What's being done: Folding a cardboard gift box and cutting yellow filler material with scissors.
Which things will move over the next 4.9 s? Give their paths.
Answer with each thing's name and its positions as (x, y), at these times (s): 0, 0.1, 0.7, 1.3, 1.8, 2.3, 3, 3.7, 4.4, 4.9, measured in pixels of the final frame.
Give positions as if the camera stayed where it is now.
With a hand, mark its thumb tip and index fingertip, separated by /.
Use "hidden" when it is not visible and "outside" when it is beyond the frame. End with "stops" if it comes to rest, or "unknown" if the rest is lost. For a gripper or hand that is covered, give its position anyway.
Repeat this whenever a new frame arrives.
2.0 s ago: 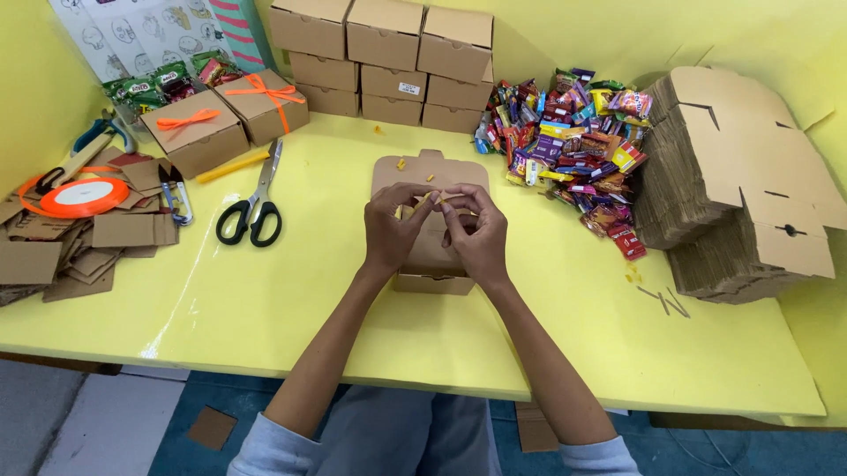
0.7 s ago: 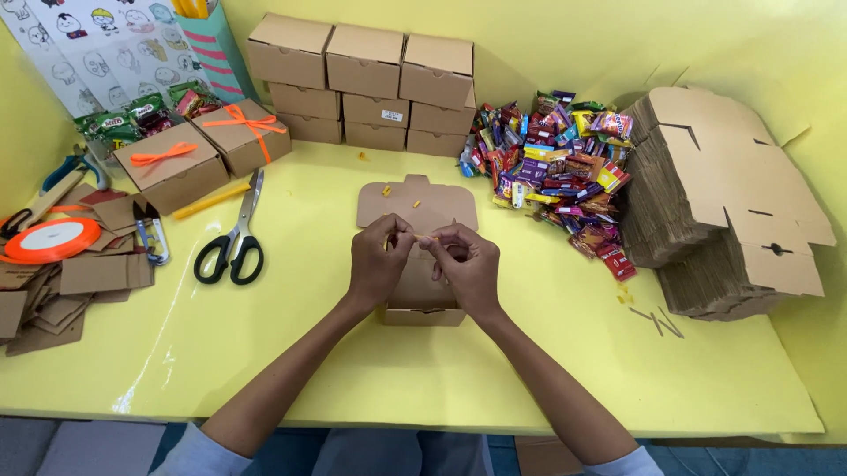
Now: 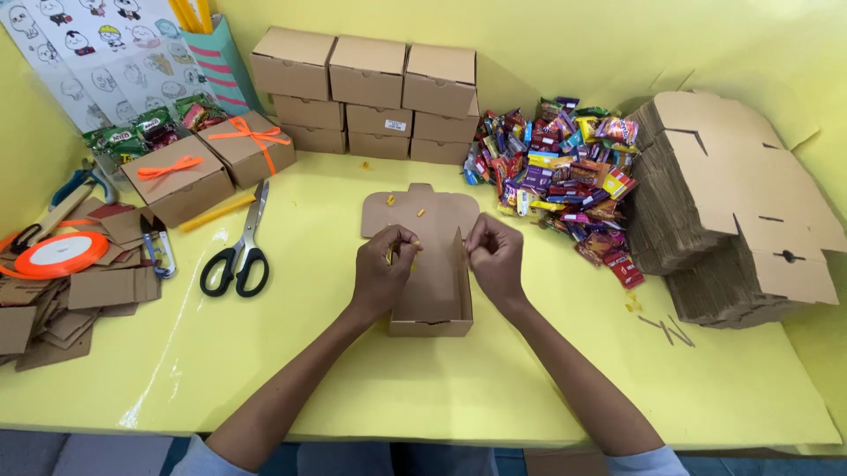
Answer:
left hand: (415, 247)/(417, 253) (417, 246)/(419, 251) (411, 245)/(416, 252) (403, 248)/(410, 254) (415, 245)/(418, 251) (409, 246)/(413, 253) (399, 247)/(406, 255) (408, 237)/(418, 237) (427, 244)/(425, 238) (420, 236)/(424, 232)
right hand: (470, 246)/(473, 252) (461, 254)/(462, 262) (444, 121)/(444, 75) (445, 114)/(446, 74) (425, 255)/(412, 244) (426, 256)/(419, 252) (426, 264)/(425, 261) (425, 252)/(430, 243) (431, 247)/(428, 243) (435, 240)/(427, 238)

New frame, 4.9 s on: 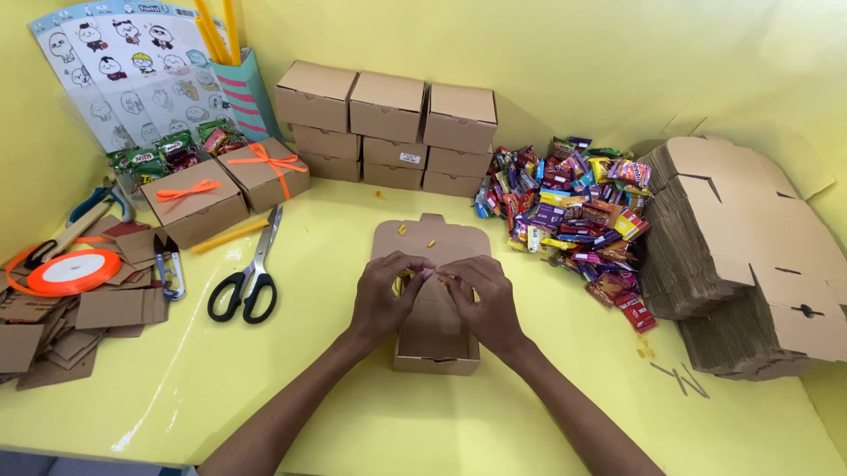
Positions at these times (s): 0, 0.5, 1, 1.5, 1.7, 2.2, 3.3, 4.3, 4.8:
left hand: (430, 273)/(433, 269) (426, 273)/(429, 275) (422, 272)/(424, 277) (418, 273)/(422, 280) (420, 273)/(424, 280) (422, 260)/(428, 266) (430, 271)/(427, 277) (407, 255)/(416, 270) (427, 280)/(434, 261)
right hand: (445, 277)/(437, 276) (444, 277)/(436, 275) (436, 285)/(444, 282) (439, 284)/(438, 280) (439, 283)/(439, 277) (438, 258)/(434, 247) (443, 274)/(434, 272) (440, 264)/(433, 262) (439, 265)/(437, 266)

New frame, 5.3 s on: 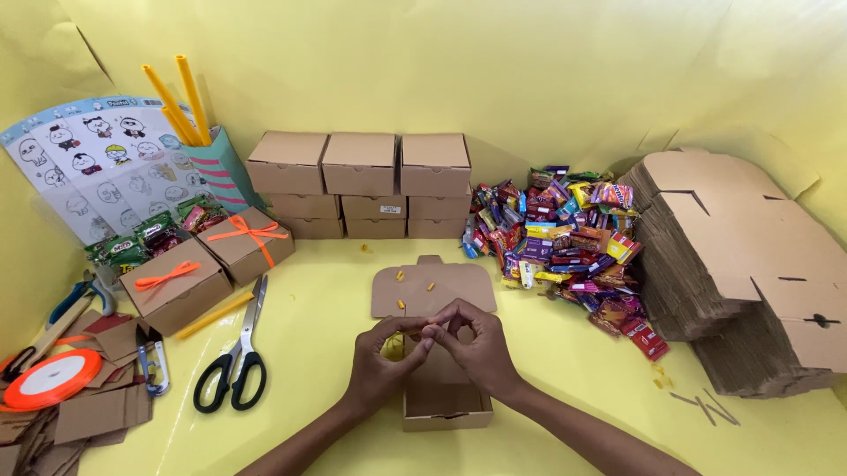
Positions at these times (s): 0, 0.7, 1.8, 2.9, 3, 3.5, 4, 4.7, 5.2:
left hand: (431, 341)/(431, 323) (416, 326)/(413, 330) (398, 320)/(402, 325) (389, 316)/(393, 322) (387, 315)/(391, 322) (417, 334)/(421, 312) (421, 338)/(421, 343) (402, 330)/(412, 332) (425, 340)/(424, 334)
right hand: (425, 328)/(434, 328) (425, 327)/(425, 323) (426, 326)/(423, 323) (426, 326)/(429, 329) (428, 324)/(422, 320) (422, 333)/(439, 338) (419, 339)/(437, 346) (434, 317)/(432, 320) (419, 339)/(426, 336)

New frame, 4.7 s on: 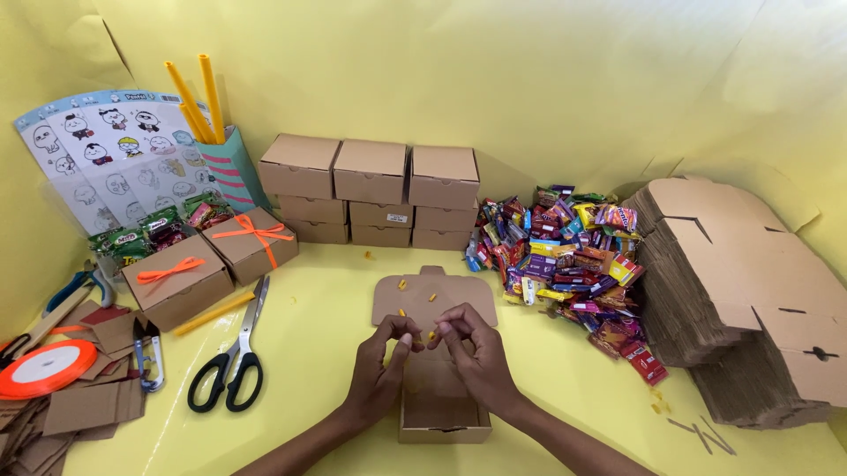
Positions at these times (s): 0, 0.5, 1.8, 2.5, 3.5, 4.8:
left hand: (407, 336)/(416, 339) (430, 348)/(429, 342) (420, 339)/(420, 341) (415, 347)/(410, 348) (406, 343)/(410, 348) (425, 340)/(421, 343)
right hand: (440, 326)/(437, 328) (424, 346)/(431, 344) (426, 339)/(428, 339) (434, 333)/(433, 333) (439, 329)/(434, 339) (432, 334)/(435, 334)

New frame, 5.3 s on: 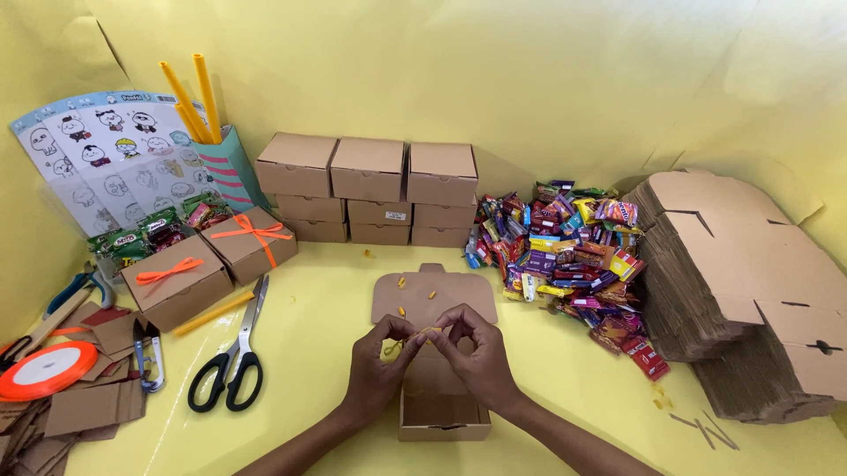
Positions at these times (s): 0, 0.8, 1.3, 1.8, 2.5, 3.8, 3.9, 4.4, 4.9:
yellow shredded filler strands: (409, 338) (411, 330) (415, 333) (406, 344) (402, 334) (393, 331) stops
left hand: (422, 336)/(416, 342) (399, 324)/(403, 331) (418, 333)/(422, 314) (426, 343)/(422, 344) (405, 332)/(398, 333) (412, 329)/(404, 328) (412, 327)/(404, 329) (412, 327)/(400, 330) (414, 329)/(394, 333)
right hand: (430, 331)/(438, 331) (431, 332)/(436, 333) (431, 332)/(426, 329) (423, 344)/(432, 350) (438, 325)/(432, 325) (423, 341)/(432, 340) (429, 335)/(432, 334) stops

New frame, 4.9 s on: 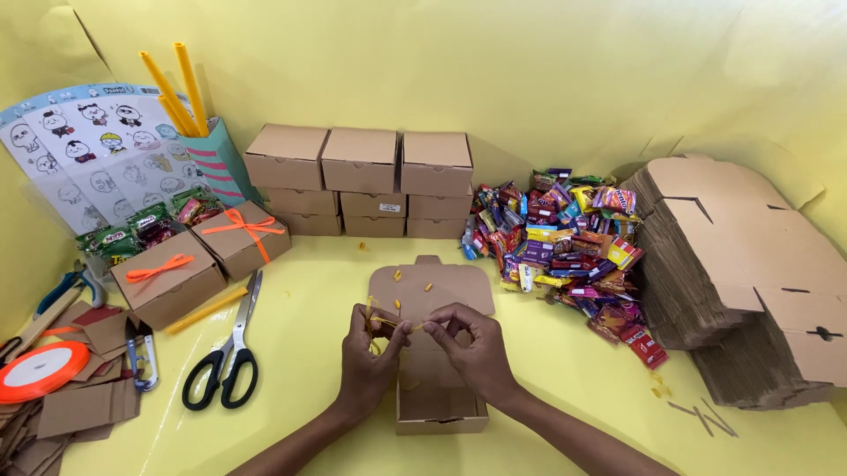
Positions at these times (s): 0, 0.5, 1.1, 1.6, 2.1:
yellow shredded filler strands: (388, 323) (384, 321) (381, 318) (375, 317) (415, 283)
left hand: (409, 324)/(388, 329) (396, 318)/(382, 325) (389, 312)/(376, 320) (386, 314)/(371, 324) (388, 302)/(426, 270)
right hand: (426, 325)/(426, 326) (426, 325)/(426, 319) (425, 326)/(435, 333) (425, 324)/(434, 333) (412, 340)/(431, 258)

